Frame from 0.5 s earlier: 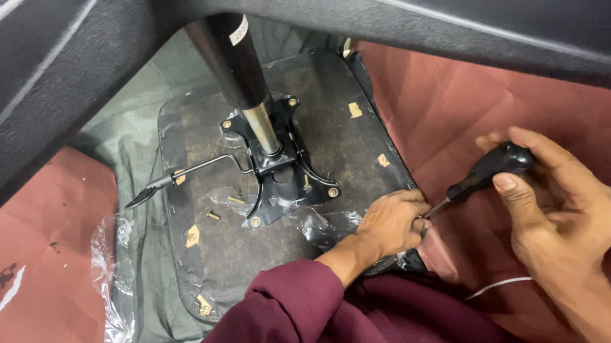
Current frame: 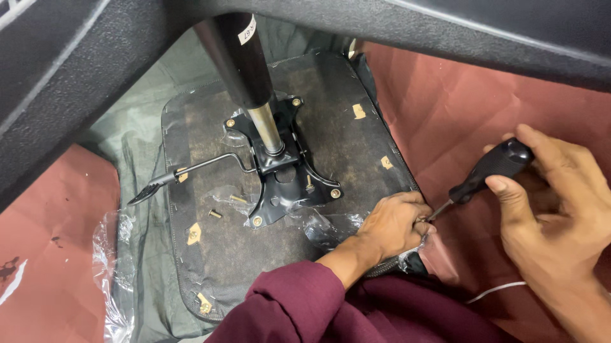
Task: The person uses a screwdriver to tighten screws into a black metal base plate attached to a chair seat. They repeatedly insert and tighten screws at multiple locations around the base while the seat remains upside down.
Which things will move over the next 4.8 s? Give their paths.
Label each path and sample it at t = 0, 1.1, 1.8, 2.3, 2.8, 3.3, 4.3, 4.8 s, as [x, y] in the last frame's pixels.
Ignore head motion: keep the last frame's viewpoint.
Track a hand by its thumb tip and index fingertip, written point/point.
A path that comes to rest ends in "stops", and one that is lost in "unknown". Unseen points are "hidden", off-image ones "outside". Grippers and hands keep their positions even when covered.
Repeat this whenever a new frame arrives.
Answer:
right hand: [485, 172]/[518, 137] [492, 178]/[519, 138] [471, 188]/[518, 151] [472, 189]/[516, 146] [470, 192]/[513, 146] [469, 187]/[522, 148] [493, 179]/[522, 134] [487, 179]/[512, 136]

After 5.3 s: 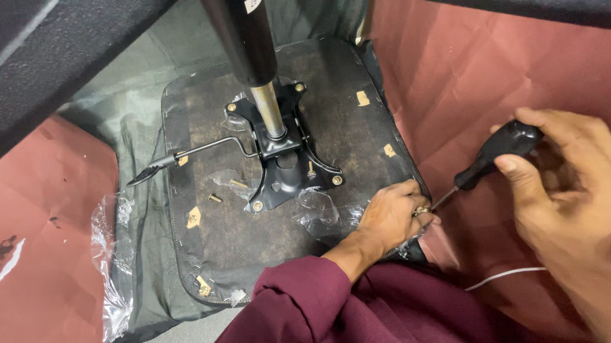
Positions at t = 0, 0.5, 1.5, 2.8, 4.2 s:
left hand: [436, 218]/[427, 209] [437, 219]/[431, 207] [424, 214]/[437, 207] [421, 230]/[437, 210] [433, 228]/[432, 214]
right hand: [497, 156]/[520, 118] [502, 167]/[529, 122] [512, 162]/[546, 129] [512, 162]/[542, 126] [509, 162]/[540, 128]

